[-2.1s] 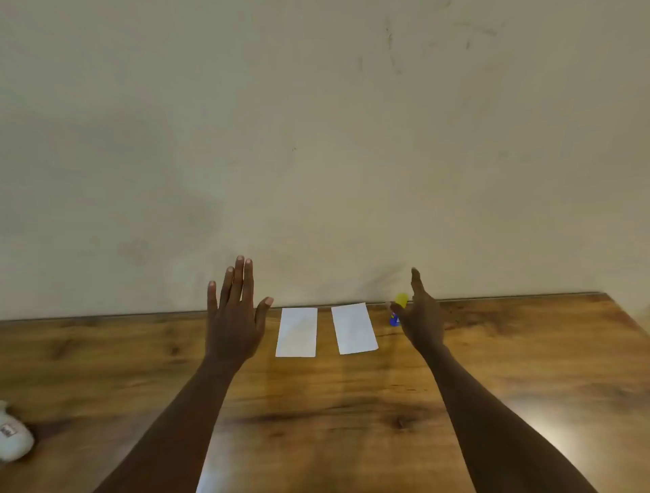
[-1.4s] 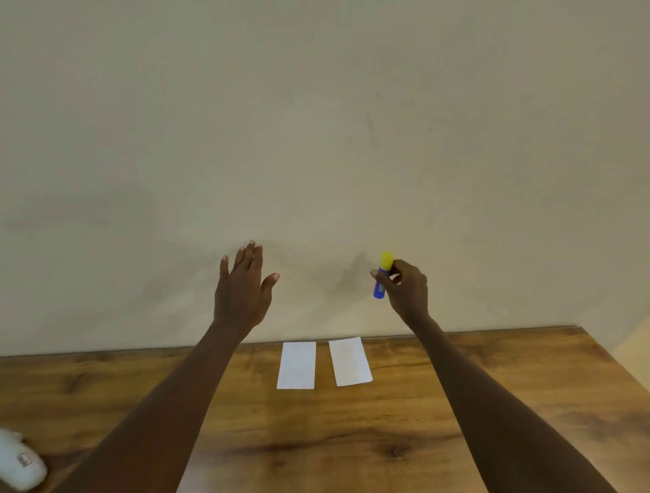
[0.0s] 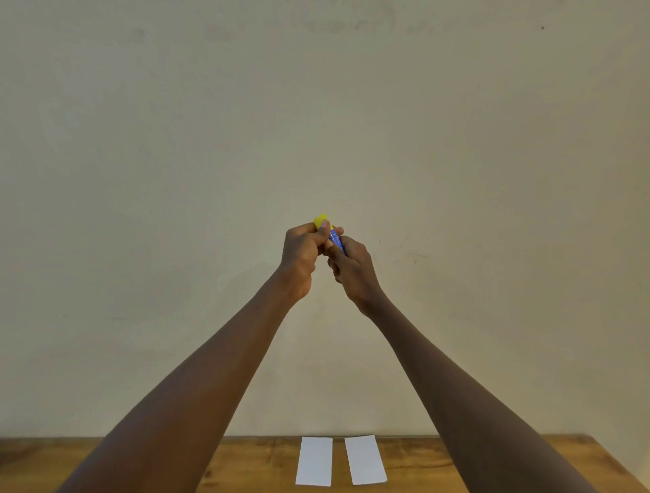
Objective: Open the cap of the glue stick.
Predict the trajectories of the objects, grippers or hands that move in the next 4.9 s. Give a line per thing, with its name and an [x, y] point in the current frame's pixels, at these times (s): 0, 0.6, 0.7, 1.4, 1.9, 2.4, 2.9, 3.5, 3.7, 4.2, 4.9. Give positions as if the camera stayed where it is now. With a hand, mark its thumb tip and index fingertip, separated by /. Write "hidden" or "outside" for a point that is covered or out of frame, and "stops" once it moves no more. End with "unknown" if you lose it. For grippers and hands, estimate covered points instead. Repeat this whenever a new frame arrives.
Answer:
blue glue stick: [337, 242] [343, 236] [341, 232] [328, 237] [324, 245] [326, 238] [328, 228] stops
yellow glue stick cap: [321, 222] [315, 224] [321, 225] [309, 232] [300, 235] [307, 224] [307, 214] [304, 215] [305, 214] [312, 214] [309, 218]
left hand: [327, 220]/[342, 229] [320, 224]/[331, 227] [319, 233]/[329, 226] [318, 235]/[330, 237] [316, 234]/[324, 234] [323, 226]/[330, 225] [322, 215]/[327, 216] [319, 214]/[320, 212] [319, 214]/[321, 211] [326, 213]/[332, 212] [322, 217]/[323, 216]
right hand: [329, 239]/[329, 258] [341, 230]/[327, 236] [341, 226]/[326, 229] [324, 236]/[329, 231] [309, 260]/[330, 243] [326, 246]/[328, 237] [334, 239]/[342, 225] [324, 236]/[355, 224] [329, 243]/[342, 228] [330, 239]/[349, 221] [334, 242]/[354, 222]

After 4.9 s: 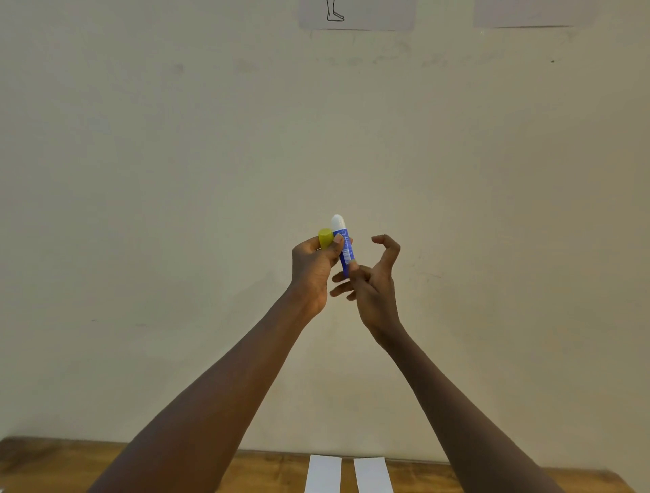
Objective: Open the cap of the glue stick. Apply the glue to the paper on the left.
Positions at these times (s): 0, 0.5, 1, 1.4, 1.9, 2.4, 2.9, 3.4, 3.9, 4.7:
blue glue stick: [344, 247] [348, 243] [347, 245] [344, 248] [344, 253] [343, 258] [346, 269] [355, 307] [357, 397] [328, 492]
yellow glue stick cap: [326, 237] [328, 232] [325, 235] [324, 239] [324, 243] [324, 248] [329, 262] [338, 301] [313, 405] [291, 469]
small white paper: [324, 476] [324, 476] [324, 476] [324, 476] [324, 476] [324, 476] [324, 476] [324, 476] [324, 476] outside
left hand: [338, 236]/[339, 235] [342, 232]/[344, 230] [340, 233]/[344, 232] [338, 237]/[340, 236] [337, 241]/[338, 240] [337, 246]/[339, 246] [341, 260]/[343, 260] [348, 299]/[355, 304] [320, 407]/[320, 414] [303, 485]/[285, 463]
right hand: [349, 260]/[368, 241] [340, 263]/[366, 247] [341, 268]/[370, 237] [341, 270]/[366, 236] [355, 261]/[369, 241] [349, 268]/[357, 249] [337, 287]/[357, 257] [341, 319]/[344, 296] [346, 413]/[339, 409] outside

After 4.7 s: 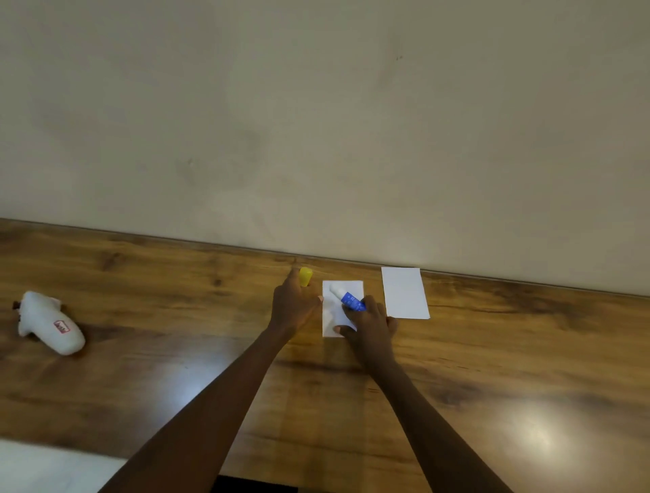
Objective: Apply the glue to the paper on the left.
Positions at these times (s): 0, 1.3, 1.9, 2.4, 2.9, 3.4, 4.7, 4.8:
blue glue stick: [349, 300] [355, 311] [358, 312] [358, 313] [354, 312] [361, 304] [352, 312] [348, 312]
yellow glue stick cap: [305, 275] [304, 316] stops
small white paper: [342, 309] [342, 342] stops
left hand: [320, 293]/[298, 269] [339, 341]/[298, 290] [342, 344]/[300, 295] [342, 345]/[297, 295] [343, 342]/[301, 293] [334, 341]/[300, 296] stops
right hand: [339, 326]/[347, 304] [344, 312]/[348, 303] [342, 311]/[347, 308] [341, 312]/[348, 309] [338, 312]/[343, 311] [350, 302]/[351, 299] [341, 311]/[344, 312] [338, 314]/[340, 315]

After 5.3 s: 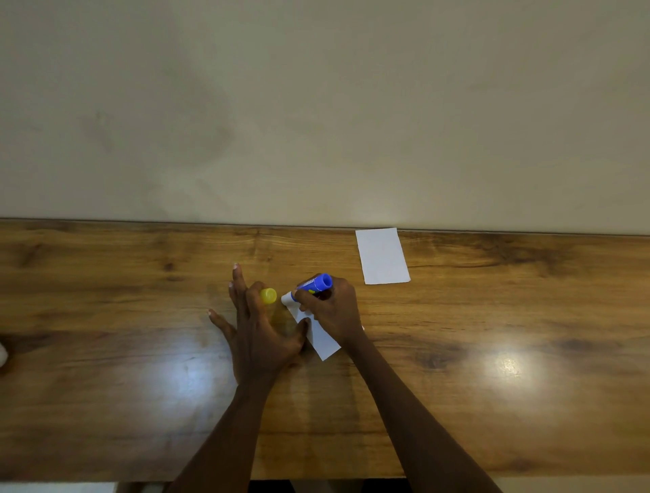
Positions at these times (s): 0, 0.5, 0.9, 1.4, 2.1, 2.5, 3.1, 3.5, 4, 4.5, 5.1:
blue glue stick: [310, 288] [337, 274] [344, 271] [349, 269] [367, 288] [378, 301] [358, 329] [380, 325] [377, 274] [351, 274] [323, 286]
small white paper: [322, 321] [323, 317] [323, 317] [323, 316] [324, 317] [323, 317] [322, 316] [321, 314] [342, 306] [327, 315] [325, 320]
left hand: [313, 317]/[262, 270] [312, 317]/[264, 271] [312, 316]/[265, 271] [313, 315]/[266, 272] [309, 317]/[269, 271] [309, 317]/[270, 272] [308, 318]/[268, 280] [307, 320]/[271, 282] stops
right hand: [297, 291]/[302, 290] [323, 276]/[330, 280] [332, 270]/[337, 277] [335, 270]/[341, 276] [354, 291]/[360, 295] [364, 303]/[369, 307] [332, 333]/[354, 306] [322, 330]/[371, 305] [359, 297]/[365, 260] [332, 299]/[341, 263] [312, 289]/[309, 289]

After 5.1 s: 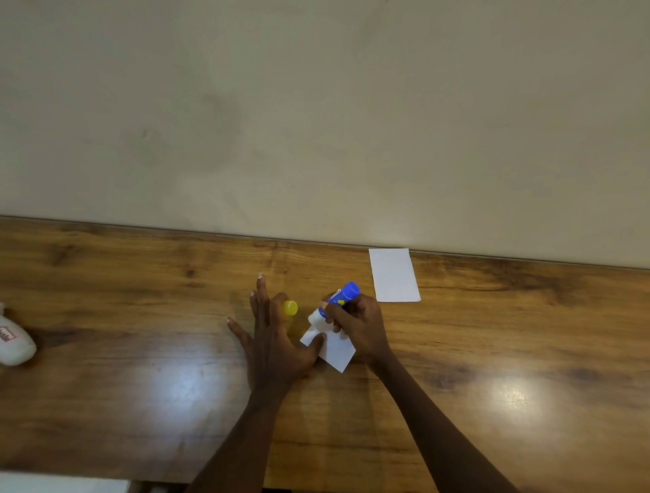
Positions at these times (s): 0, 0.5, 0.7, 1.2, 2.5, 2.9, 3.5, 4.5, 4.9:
blue glue stick: [337, 301] [332, 312] [351, 296] [367, 280] [378, 290] [357, 290] [337, 306] [361, 284] [387, 322]
small white paper: [336, 334] [337, 336] [338, 330] [339, 330] [350, 321] [343, 322] stops
right hand: [326, 303]/[324, 303] [319, 319]/[323, 313] [337, 301]/[344, 298] [358, 279]/[364, 272] [365, 315]/[368, 280] [345, 325]/[342, 289] [328, 305]/[330, 305] [351, 279]/[355, 281] [366, 326]/[382, 308]

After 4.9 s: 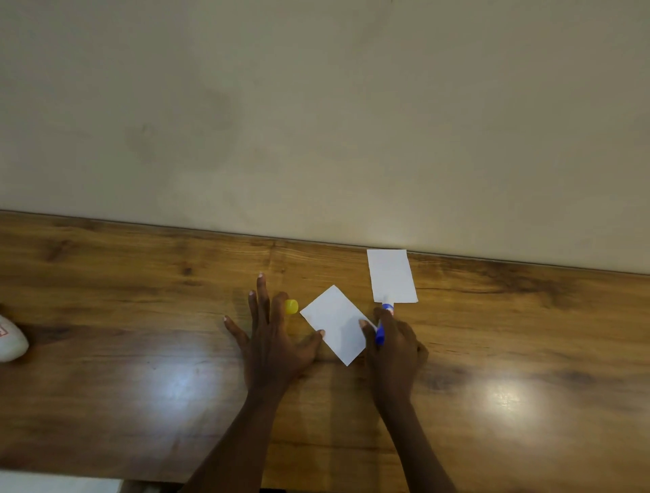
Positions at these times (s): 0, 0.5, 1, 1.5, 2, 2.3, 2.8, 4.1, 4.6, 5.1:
blue glue stick: [384, 322] [387, 318] [408, 328] [391, 324] [371, 264] [352, 275] [334, 307] [374, 286] [354, 293] [353, 291]
left hand: [320, 331]/[286, 293] [320, 331]/[286, 293] [320, 332]/[287, 294] [323, 326]/[286, 293] [321, 322]/[285, 293] [315, 334]/[285, 296] [319, 332]/[286, 294] [316, 333]/[286, 295] [317, 333]/[287, 297] [299, 315]/[283, 298]
right hand: [364, 326]/[380, 308] [338, 328]/[382, 302] [343, 321]/[406, 310] [339, 322]/[386, 308] [351, 300]/[360, 259] [343, 307]/[346, 274] [327, 306]/[326, 305] [366, 286]/[371, 274] [342, 293]/[351, 278] [344, 291]/[353, 278]

